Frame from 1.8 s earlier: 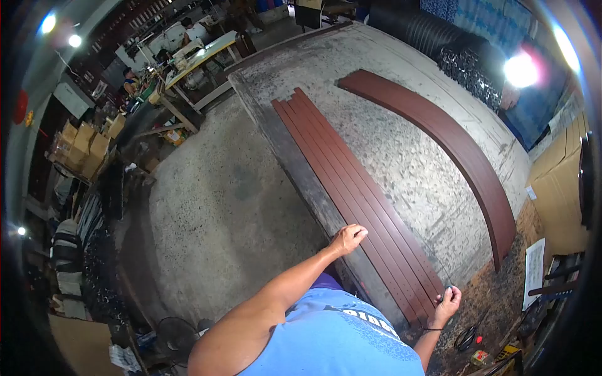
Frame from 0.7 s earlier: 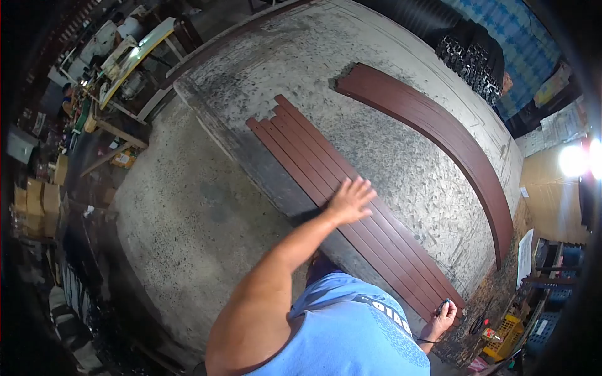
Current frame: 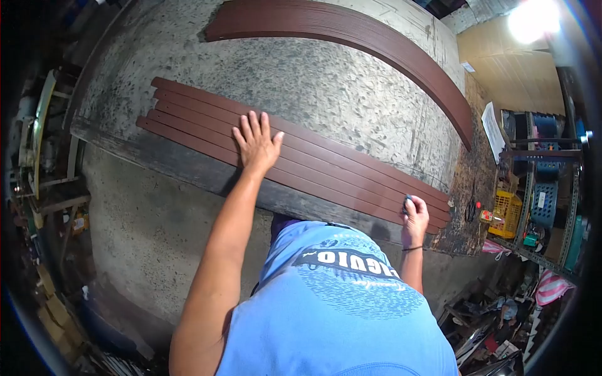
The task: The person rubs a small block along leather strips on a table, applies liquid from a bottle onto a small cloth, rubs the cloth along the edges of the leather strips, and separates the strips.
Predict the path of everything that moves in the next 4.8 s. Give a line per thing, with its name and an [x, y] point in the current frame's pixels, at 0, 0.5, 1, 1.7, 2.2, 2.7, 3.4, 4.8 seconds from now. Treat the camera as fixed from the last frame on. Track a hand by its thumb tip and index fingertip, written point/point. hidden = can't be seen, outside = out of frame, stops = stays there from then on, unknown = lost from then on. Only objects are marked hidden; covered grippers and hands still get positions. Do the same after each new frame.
small blue-grey cloth: [407, 200] [356, 168] [347, 163] [343, 159] hidden hidden hidden hidden
left hand: [280, 134]/[262, 113] [300, 142]/[279, 122] [298, 143]/[278, 122] unknown
right hand: [408, 200]/[409, 197] [360, 169]/[360, 166] [351, 166]/[348, 163] [346, 164]/[344, 159] [342, 161]/[340, 157] [337, 158]/[334, 152] [342, 162]/[340, 158] [337, 159]/[335, 154]

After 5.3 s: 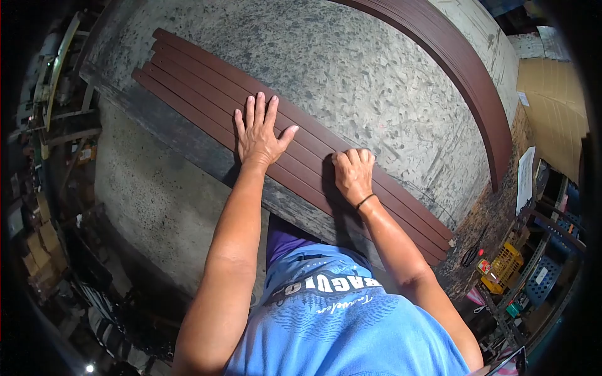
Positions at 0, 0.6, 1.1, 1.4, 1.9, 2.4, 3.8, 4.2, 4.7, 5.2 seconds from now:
right hand: [335, 163]/[335, 158] [342, 166]/[339, 159] [344, 165]/[341, 160] [344, 166]/[341, 160] [337, 159]/[333, 153] [343, 164]/[340, 158] [410, 209]/[414, 205] [362, 187]/[359, 181] [355, 180]/[355, 175] [360, 183]/[360, 178]

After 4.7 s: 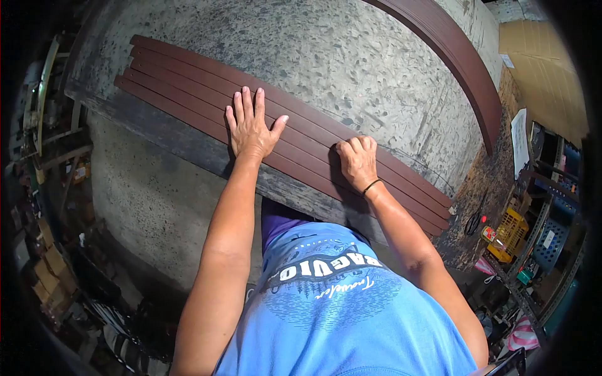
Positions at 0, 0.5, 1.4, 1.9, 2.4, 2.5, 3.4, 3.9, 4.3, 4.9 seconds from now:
small blue-grey cloth: hidden hidden hidden hidden hidden hidden hidden [436, 228] [401, 212] [404, 188]
right hand: [341, 152]/[339, 146] [346, 154]/[345, 150] [346, 154]/[346, 148] [339, 151]/[338, 145] [339, 150]/[339, 145] [340, 150]/[339, 146] [337, 150]/[336, 145] [435, 229]/[437, 228] [401, 220]/[407, 214] unknown

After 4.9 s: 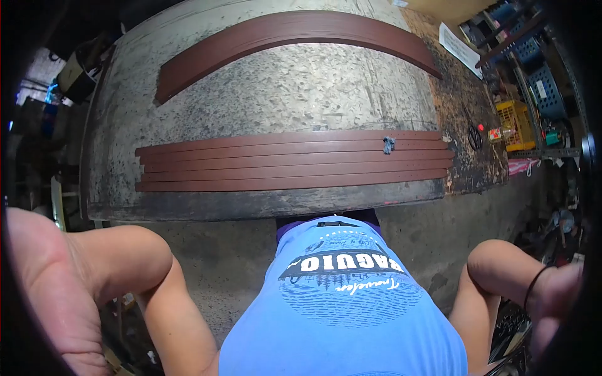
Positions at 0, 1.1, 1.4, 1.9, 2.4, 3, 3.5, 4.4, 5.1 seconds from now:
small blue-grey cloth: [388, 145] [388, 145] [388, 145] [388, 145] [388, 145] [383, 137] [481, 139] [515, 154] [520, 151]

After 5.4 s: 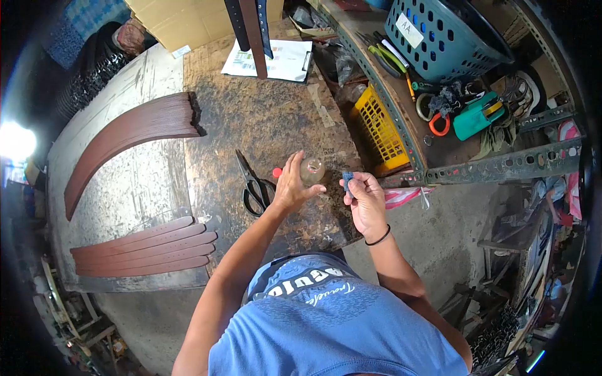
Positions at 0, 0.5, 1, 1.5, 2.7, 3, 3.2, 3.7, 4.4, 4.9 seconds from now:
small blue-grey cloth: [347, 180] [345, 177] [337, 184] [333, 185] [328, 184] [329, 182] [332, 185] [379, 205] [367, 208] [242, 263]
small clear plastic bottle: [311, 170] [314, 179] [309, 181] [304, 182] [304, 178] [302, 178] [299, 182] [309, 170] stops
left hand: [324, 189]/[300, 152] [315, 189]/[307, 160] [300, 194]/[302, 164] [296, 189]/[305, 163] [292, 184]/[302, 162] [291, 187]/[300, 161] [298, 192]/[294, 162] [318, 182]/[302, 157] [267, 284]/[261, 286] [243, 316]/[253, 312]
right hand: [351, 181]/[351, 175] [347, 177]/[348, 170] [337, 184]/[336, 176] [335, 186]/[332, 180] [331, 185]/[327, 179] [332, 184]/[328, 178] [336, 184]/[332, 177] [384, 205]/[383, 196] [372, 205]/[368, 199] [249, 258]/[244, 249]

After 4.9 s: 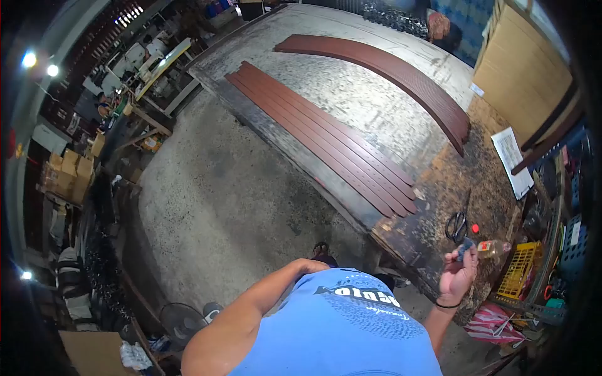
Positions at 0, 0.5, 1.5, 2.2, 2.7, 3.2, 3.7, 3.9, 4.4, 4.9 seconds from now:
small blue-grey cloth: [465, 248] [389, 186] [448, 186] [375, 160] [360, 170] [356, 172] [374, 155] [364, 131] [299, 110] [297, 112]
brown leather strip: [310, 106] [310, 106] [310, 106] [310, 106] [318, 124] [330, 122] [332, 109] [325, 108] [312, 102] [312, 102]
brown leather strip: [306, 113] [306, 113] [306, 113] [306, 113] [306, 113] [323, 126] [324, 116] [320, 113] [308, 107] [308, 107]
left hand: [337, 273]/[336, 278] [306, 222]/[308, 219] [331, 155]/[329, 140] [307, 114]/[321, 97] [308, 120]/[315, 113] [314, 113]/[320, 112] [316, 107]/[323, 95] [311, 107]/[318, 96] [285, 105]/[280, 94] [284, 105]/[280, 94]
right hand: [469, 250]/[470, 243] [394, 187]/[395, 178] [453, 187]/[452, 181] [377, 159]/[384, 159] [362, 170]/[371, 170] [357, 171]/[366, 171] [377, 154]/[382, 154] [368, 129]/[372, 128] [300, 112]/[300, 108] [299, 115]/[298, 111]

